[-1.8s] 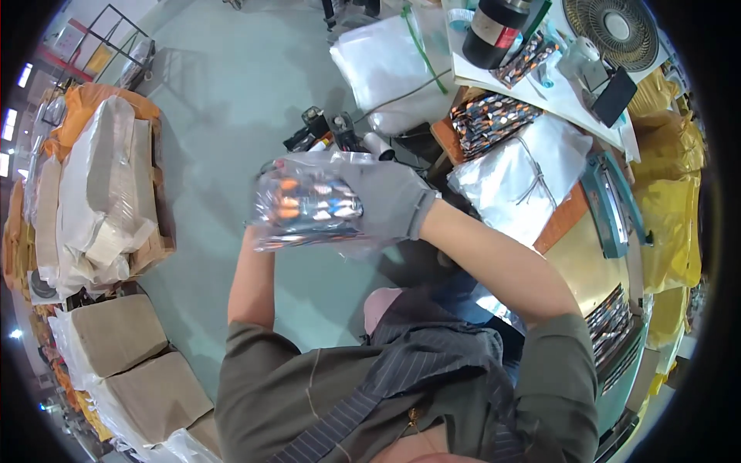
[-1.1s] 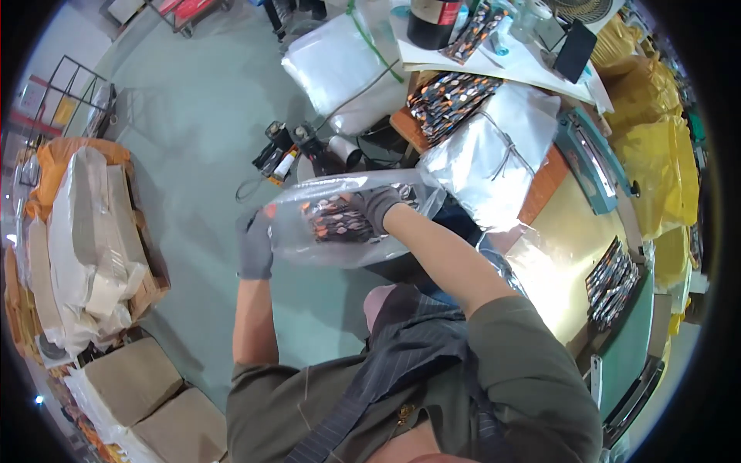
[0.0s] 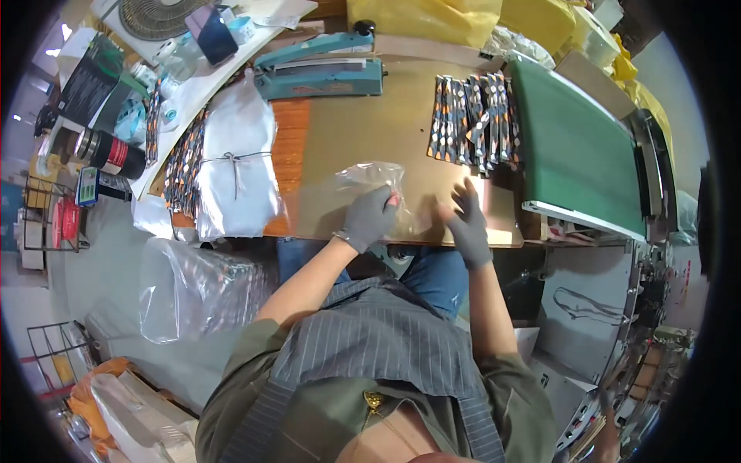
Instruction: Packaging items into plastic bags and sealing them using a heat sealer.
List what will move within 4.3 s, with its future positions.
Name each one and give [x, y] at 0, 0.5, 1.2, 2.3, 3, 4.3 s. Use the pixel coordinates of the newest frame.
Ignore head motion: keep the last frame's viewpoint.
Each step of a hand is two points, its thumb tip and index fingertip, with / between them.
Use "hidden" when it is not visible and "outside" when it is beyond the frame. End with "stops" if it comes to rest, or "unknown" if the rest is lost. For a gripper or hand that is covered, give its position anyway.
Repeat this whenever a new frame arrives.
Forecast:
small clear plastic bag: [359, 191] [352, 119] [363, 117] [312, 193] [380, 247] [331, 148]
bundle of patterned wrapped chopsticks: [472, 122] [462, 119] [413, 125] [370, 274] [390, 265] [332, 157]
left hand: [393, 199]/[390, 198] [331, 114]/[343, 92] [416, 99]/[412, 105] [307, 151]/[323, 144] [370, 234]/[358, 230] [354, 138]/[355, 125]
right hand: [440, 210]/[452, 188] [444, 115]/[468, 86] [416, 112]/[415, 115] [345, 188]/[334, 179] [387, 222]/[396, 217] [372, 77]/[386, 74]

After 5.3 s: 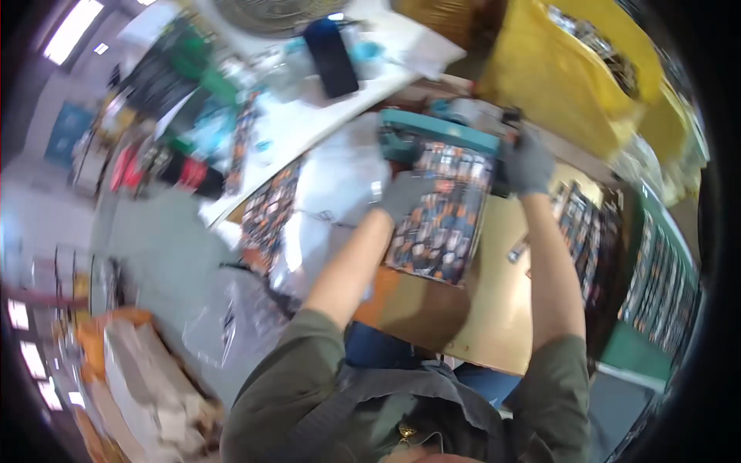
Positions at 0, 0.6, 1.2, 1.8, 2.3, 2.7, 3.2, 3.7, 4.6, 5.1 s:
small clear plastic bag: [440, 211] [428, 237] stops
bundle of patterned wrapped chopsticks: [440, 214] [428, 237] stops
handful of patterned chopstick sleeves: [241, 141] [235, 129] [423, 306] [486, 340] [472, 365] [475, 389] [472, 393] [463, 391] [465, 409] [476, 442]
bunch of bare wooden chopsticks: hidden hidden hidden hidden [566, 306] [570, 322] [564, 336] [576, 344] [595, 355] [563, 409]
left hand: [446, 187]/[441, 185] [242, 157]/[235, 154] [402, 328]/[403, 331] [442, 368]/[439, 367] [440, 372]/[437, 390] [447, 374]/[440, 368] [445, 383]/[451, 382] [425, 392]/[430, 412] [428, 388]/[435, 404] [441, 409]/[446, 416]
right hand: [507, 135]/[518, 138] [536, 263]/[560, 243] [497, 293]/[485, 298] [657, 302]/[639, 292] [487, 349]/[485, 336] [538, 337]/[516, 328] [546, 342]/[538, 340] [526, 360]/[518, 335] [596, 347]/[579, 332] [614, 382]/[599, 358]

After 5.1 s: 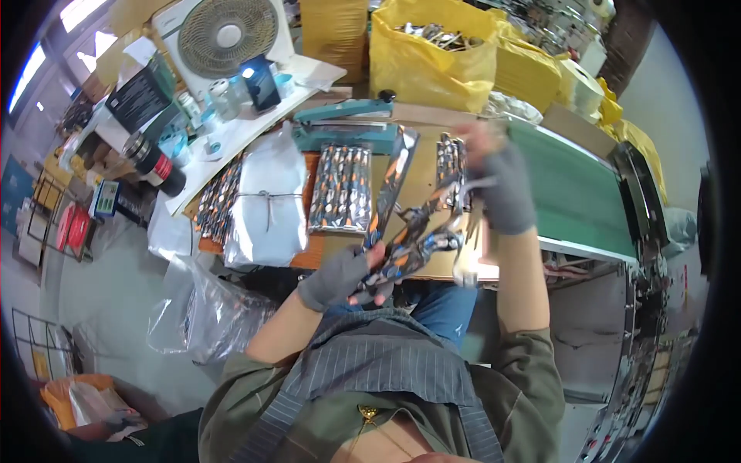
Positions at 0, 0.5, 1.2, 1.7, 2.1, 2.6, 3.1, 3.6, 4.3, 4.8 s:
handful of patterned chopstick sleeves: [411, 226] [410, 245] [472, 260] hidden hidden hidden hidden hidden hidden hidden
bunch of bare wooden chopsticks: [475, 197] [431, 198] [427, 217] [571, 170] [587, 194] [631, 289] hidden hidden hidden hidden
single patterned chopstick packet: hidden hidden hidden hidden [610, 181] [610, 181] [610, 181] [569, 165] [509, 168] [546, 159]
left hand: [379, 243]/[395, 274] [378, 263]/[393, 281] [433, 246]/[436, 258] [429, 16]/outside [563, 165]/[556, 171] [483, 70]/[469, 45] [563, 195]/[541, 160] [546, 213]/[523, 177] [521, 207]/[512, 198] [544, 163]/[539, 161]
right hand: [478, 138]/[465, 147] [415, 201]/[405, 194] [481, 193]/[451, 186] [604, 180]/[602, 167] [611, 207]/[611, 194] [650, 297]/[650, 287] [601, 414]/[605, 415] [580, 188]/[580, 169] [573, 174]/[583, 162] [580, 137]/[591, 132]

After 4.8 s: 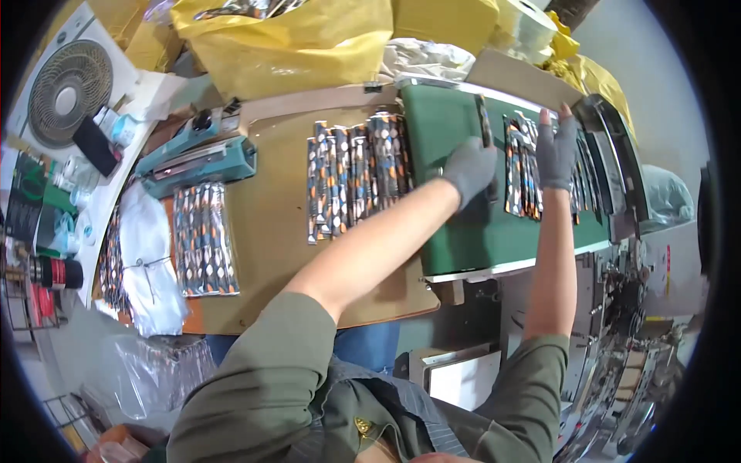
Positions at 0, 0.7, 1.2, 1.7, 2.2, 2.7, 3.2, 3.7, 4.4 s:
bundle of patterned wrapped chopsticks: [357, 176] [316, 220] [278, 243] [245, 289] [238, 375] [260, 368] [280, 373] [298, 307] [268, 246]
small clear plastic bag: hidden hidden hidden hidden [174, 282] [195, 306] [241, 290] [296, 302] [276, 236]
single patterned chopstick packet: [486, 145] [468, 154] hidden hidden hidden hidden hidden hidden hidden
left hand: [484, 150]/[476, 145] [302, 182]/[282, 182] [270, 214]/[280, 210] [272, 330]/[268, 263] [178, 295]/[168, 286] [187, 297]/[202, 295] [242, 335]/[238, 334] [274, 284]/[264, 283] [212, 188]/[220, 187]
right hand: [543, 112]/[559, 103] [362, 162]/[402, 147] [281, 208]/[277, 207] [219, 321]/[255, 231] [208, 312]/[211, 308] [235, 300]/[230, 290] [269, 294]/[246, 280] [327, 256]/[341, 251] [340, 171]/[333, 167]

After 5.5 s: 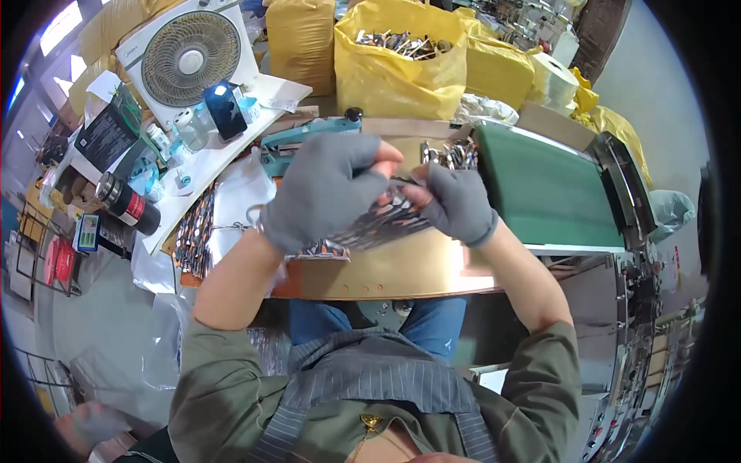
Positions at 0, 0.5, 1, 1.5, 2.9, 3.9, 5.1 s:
bundle of patterned wrapped chopsticks: [382, 218] [334, 214] [313, 202] [314, 206] [351, 196] stops
small clear plastic bag: [382, 218] [334, 208] [313, 200] [314, 203] [351, 196] stops
bundle of patterned wrapped chopsticks: [452, 156] [452, 156] [452, 156] [452, 156] [419, 218] [388, 312] [377, 292]
left hand: [388, 175]/[390, 164] [337, 197]/[333, 183] [314, 178]/[313, 180] [313, 179]/[313, 177] [427, 253]/[426, 201] [315, 282]/[318, 280] [382, 309]/[366, 317]
right hand: [411, 196]/[423, 180] [362, 98]/[371, 99] [353, 128]/[359, 128] [364, 132]/[386, 119] [409, 229]/[426, 177] [388, 241]/[366, 225] [397, 294]/[403, 291]

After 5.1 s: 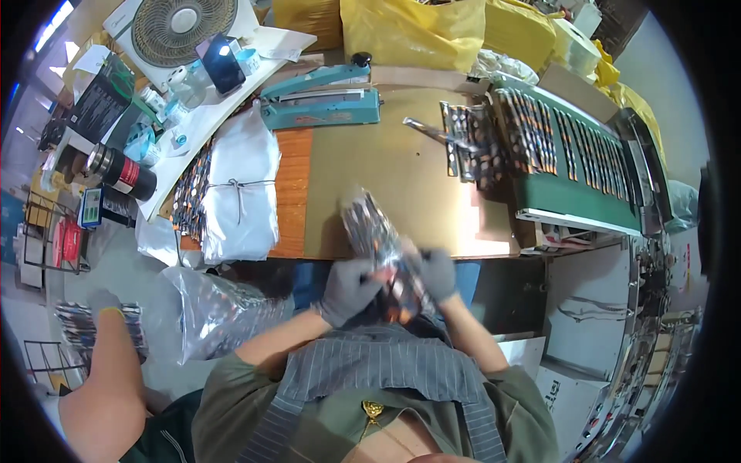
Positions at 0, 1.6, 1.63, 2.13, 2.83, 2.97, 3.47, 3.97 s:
teal heat sealer: [320, 98] [320, 98] [320, 98] [305, 92] [312, 107] [324, 102] stops
bundle of patterned wrapped chopsticks: [384, 255] [375, 144] [369, 142] [339, 161] [319, 158] [323, 155] [326, 187] [325, 190]
small clear plastic bag: [380, 245] [373, 140] [367, 137] [338, 154] [319, 155] [322, 151] [326, 187] [325, 190]
left hand: [389, 274]/[372, 282] [365, 100]/[363, 80] [355, 96]/[346, 72] [335, 134]/[335, 135] [318, 133]/[317, 132] [316, 133]/[314, 129] [302, 206]/[295, 209] [210, 192]/[215, 202]
right hand: [406, 257]/[413, 254] [391, 120]/[408, 112] [389, 111]/[405, 112] [336, 54]/[351, 49] [359, 81]/[370, 82] [356, 104]/[374, 89] [348, 208]/[353, 191] [398, 209]/[392, 208]

